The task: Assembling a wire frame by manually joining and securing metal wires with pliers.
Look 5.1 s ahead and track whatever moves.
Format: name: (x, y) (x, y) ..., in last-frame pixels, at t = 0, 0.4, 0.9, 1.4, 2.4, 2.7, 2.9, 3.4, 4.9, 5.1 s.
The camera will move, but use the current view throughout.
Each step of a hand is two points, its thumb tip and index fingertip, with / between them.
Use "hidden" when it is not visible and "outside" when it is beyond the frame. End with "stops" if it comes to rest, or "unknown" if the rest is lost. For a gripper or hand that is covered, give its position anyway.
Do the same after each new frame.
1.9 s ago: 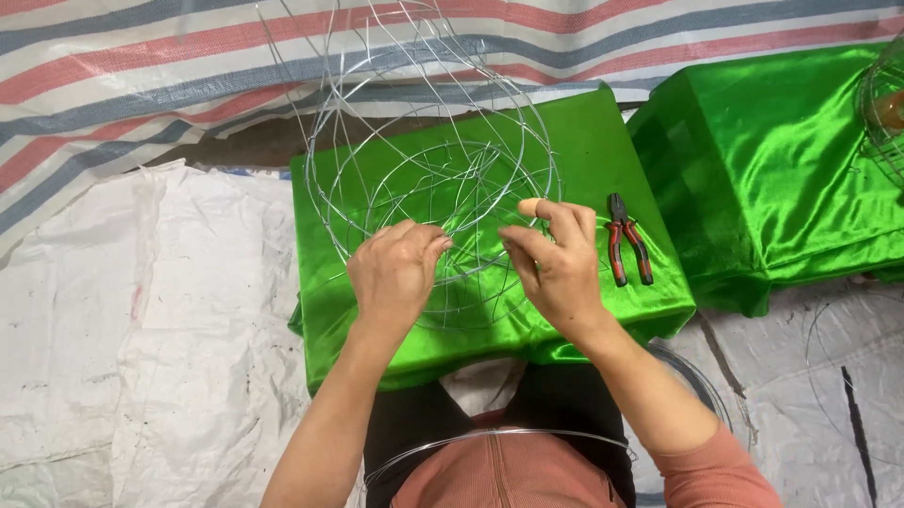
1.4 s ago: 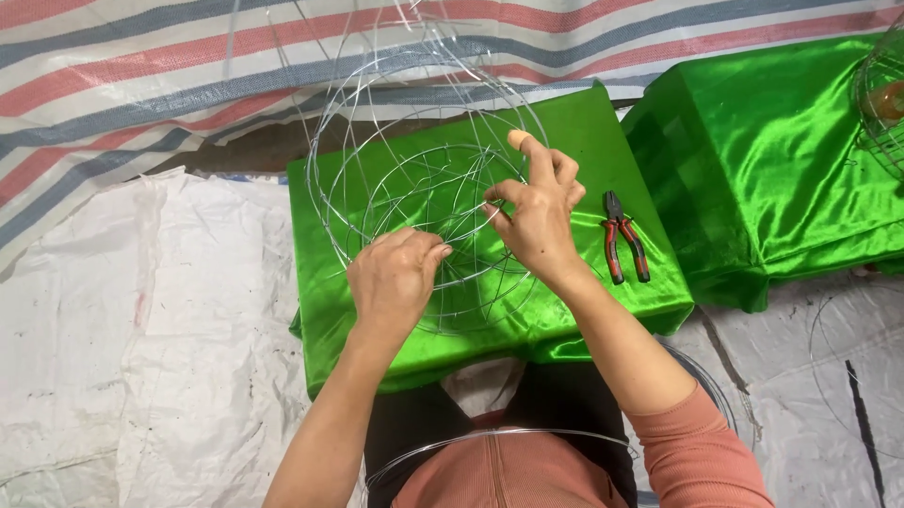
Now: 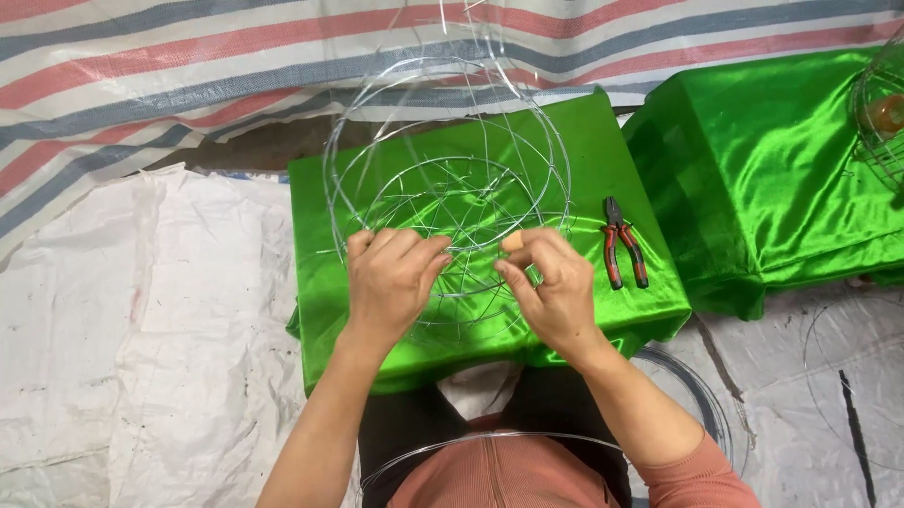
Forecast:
red and black pliers: (620, 237) (620, 237) (620, 237) (620, 237) (620, 237) (620, 237) (620, 237) (620, 237) (618, 266) (523, 269)
left hand: (453, 259)/(445, 243) (455, 237)/(450, 240) (465, 238)/(459, 241) (465, 236)/(457, 244) (448, 249)/(449, 245) (457, 244)/(462, 244) (456, 243)/(461, 246) (447, 239)/(453, 250) (469, 272)/(463, 274) (461, 275)/(463, 278)
right hand: (499, 260)/(509, 270) (448, 391)/(462, 385) (477, 274)/(483, 253) (502, 303)/(492, 302) (516, 345)/(515, 338) (460, 286)/(460, 268) (453, 271)/(462, 267) (450, 265)/(452, 267) (621, 309)/(593, 288) (577, 299)/(545, 282)

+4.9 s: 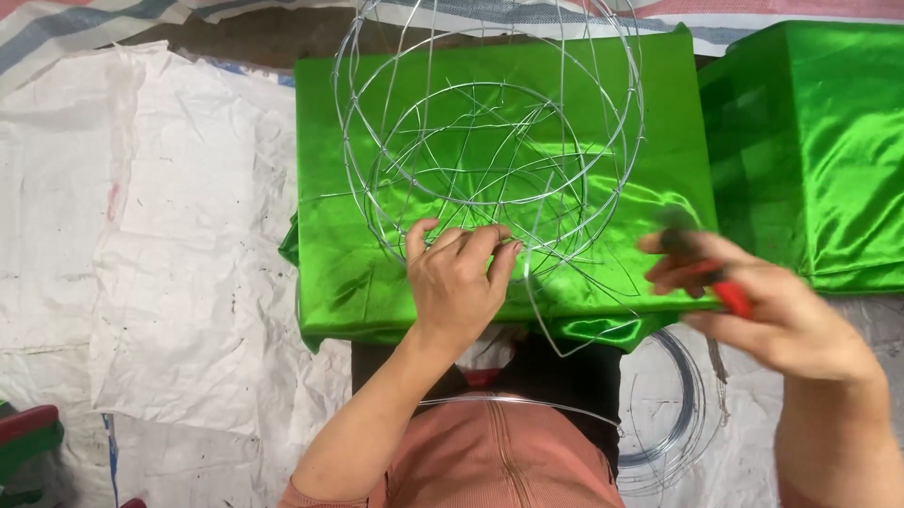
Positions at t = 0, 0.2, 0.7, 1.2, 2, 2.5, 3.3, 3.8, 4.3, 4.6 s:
silver wire cage frame: (487, 134) (489, 136) (486, 136) (490, 132) (499, 134) stops
red and black pliers: (702, 268) (578, 248) (563, 240) (575, 238) (723, 230) (674, 259) stops
left hand: (514, 241)/(506, 243) (502, 242)/(504, 247) (499, 243)/(494, 264) (509, 246)/(499, 256) (515, 234)/(500, 182) (512, 228)/(509, 190) (510, 224)/(517, 194) (518, 233)/(520, 219) (521, 236)/(513, 233) (518, 207)/(507, 240)
right hand: (689, 316)/(661, 286) (636, 293)/(599, 266) (625, 260)/(609, 253) (632, 265)/(597, 247) (708, 270)/(700, 249) (656, 262)/(683, 224) (577, 348)/(525, 338) outside outside (704, 132)/(707, 101)

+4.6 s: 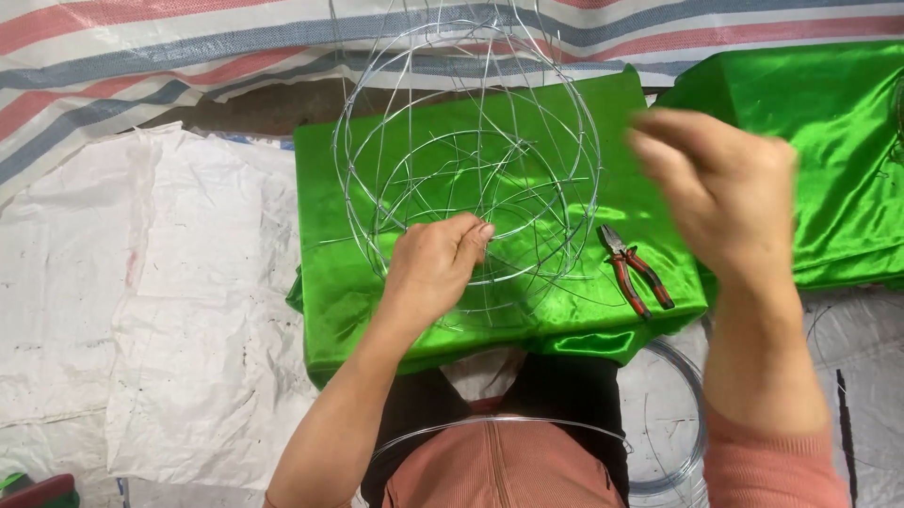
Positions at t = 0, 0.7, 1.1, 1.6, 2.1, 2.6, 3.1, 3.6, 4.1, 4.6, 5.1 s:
red and black pliers: (627, 264) (632, 255) (730, 259) (531, 320) (513, 305) (513, 309) (513, 309) (515, 306) (504, 313) (567, 319) (578, 243)
left hand: (488, 228)/(483, 258) (494, 238)/(483, 220) (481, 236)/(487, 228) (501, 214)/(494, 191) (493, 215)/(486, 217) (493, 215)/(486, 219) (493, 214)/(485, 218) (493, 218)/(485, 223) (492, 221)/(486, 226) (491, 217)/(486, 220) (495, 241)/(494, 221)
right hand: (629, 150)/(629, 126) (639, 285)/(646, 276) (720, 310)/(722, 289) (564, 395)/(527, 347) (551, 374)/(502, 322) (552, 377)/(506, 327) (554, 370)/(513, 323) (562, 365)/(509, 312) (528, 368)/(502, 335) (583, 357)/(562, 337) (621, 264)/(594, 220)

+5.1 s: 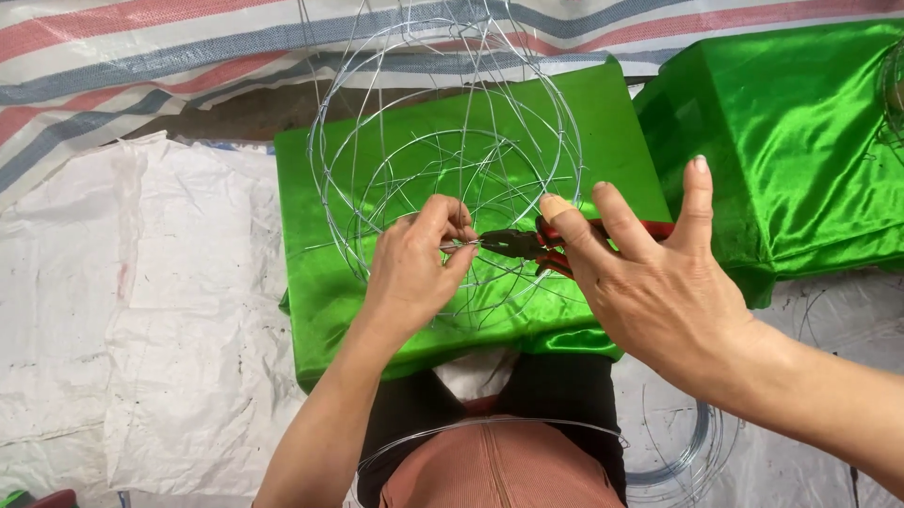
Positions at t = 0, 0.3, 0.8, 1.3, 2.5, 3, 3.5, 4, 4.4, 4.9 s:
red and black pliers: (551, 247) (528, 238) hidden (577, 243) (706, 235) (638, 247) (645, 279) stops
left hand: (470, 246)/(467, 227) (476, 254)/(471, 231) (458, 245)/(470, 218) (464, 243)/(472, 220) (445, 241)/(459, 218) (455, 233)/(458, 192) (463, 206)/(458, 162) (436, 14)/(449, 85) (406, 74)/(432, 158) (411, 35)/(449, 14)
right hand: (594, 267)/(566, 223) (599, 238)/(594, 242) (623, 239)/(611, 196) (594, 243)/(582, 201) (667, 271)/(673, 248) (628, 280)/(629, 258) (630, 228)/(629, 201) (437, 211)/(440, 197) (439, 207)/(430, 193) (448, 203)/(428, 182)

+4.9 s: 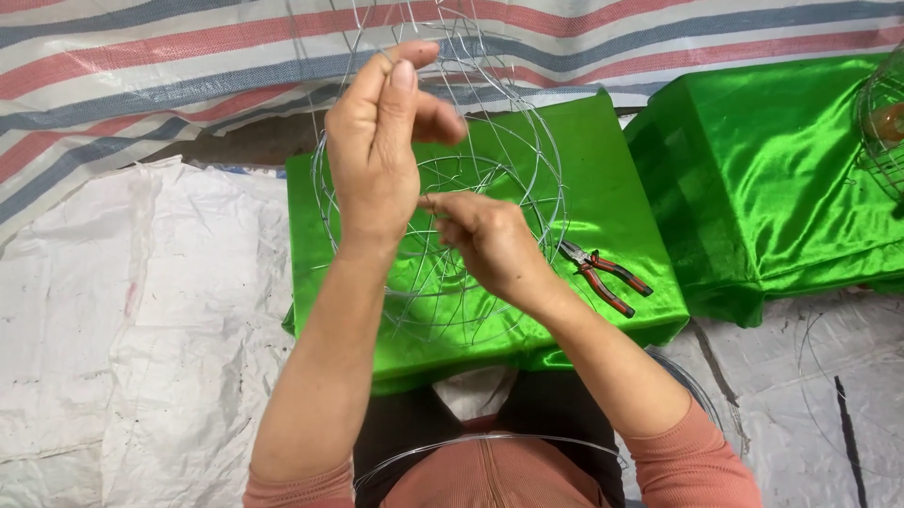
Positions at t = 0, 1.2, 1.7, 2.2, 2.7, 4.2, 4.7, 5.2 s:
silver wire cage frame: (439, 188) (444, 191) (445, 190) (441, 190) (448, 194) (436, 218) (429, 223) (421, 220)
left hand: (406, 76)/(438, 58) (469, 244)/(465, 246) (458, 223)/(464, 211) (448, 221)/(450, 225) (311, 264)/(254, 242) (424, 290)/(426, 267) (431, 290)/(418, 292) (439, 277)/(424, 288)
right hand: (441, 221)/(423, 201) (440, 182)/(438, 188) (491, 213)/(481, 199) (433, 183)/(431, 175) (625, 170)/(630, 148) (473, 278)/(472, 285) (444, 273)/(401, 276) (438, 271)/(420, 268)

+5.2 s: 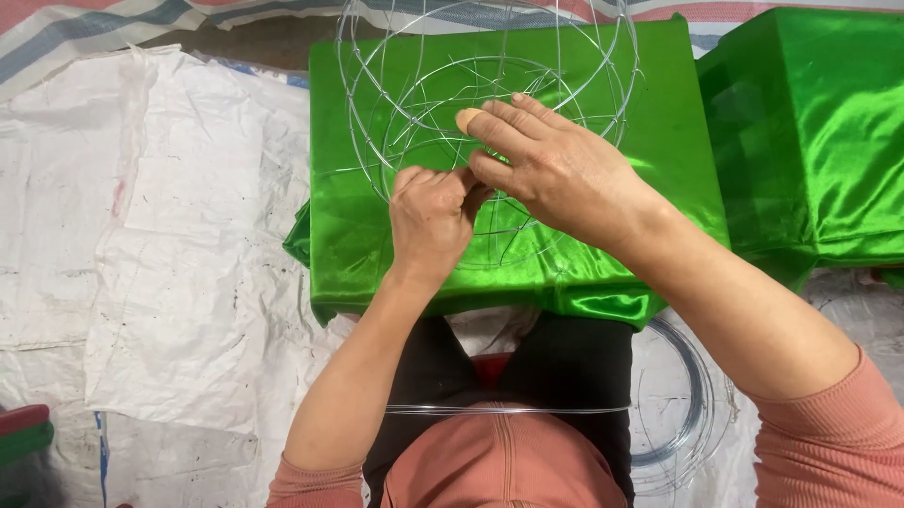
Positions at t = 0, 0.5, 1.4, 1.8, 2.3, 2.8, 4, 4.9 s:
silver wire cage frame: (489, 106) (490, 106) (493, 105) (494, 102) (505, 114) (505, 114) (490, 117) (493, 116)
left hand: (495, 182)/(475, 193) (479, 186)/(480, 151) (479, 164)/(484, 141) (478, 162)/(483, 144) (420, 214)/(406, 184) (425, 263)/(400, 239) (439, 253)/(442, 252) (466, 254)/(462, 254)
right hand: (501, 169)/(484, 162) (501, 185)/(493, 175) (504, 173)/(499, 174) (499, 171)/(494, 173) (521, 255)/(519, 235) (529, 261)/(530, 245) (481, 290)/(477, 275) (475, 296)/(487, 259)

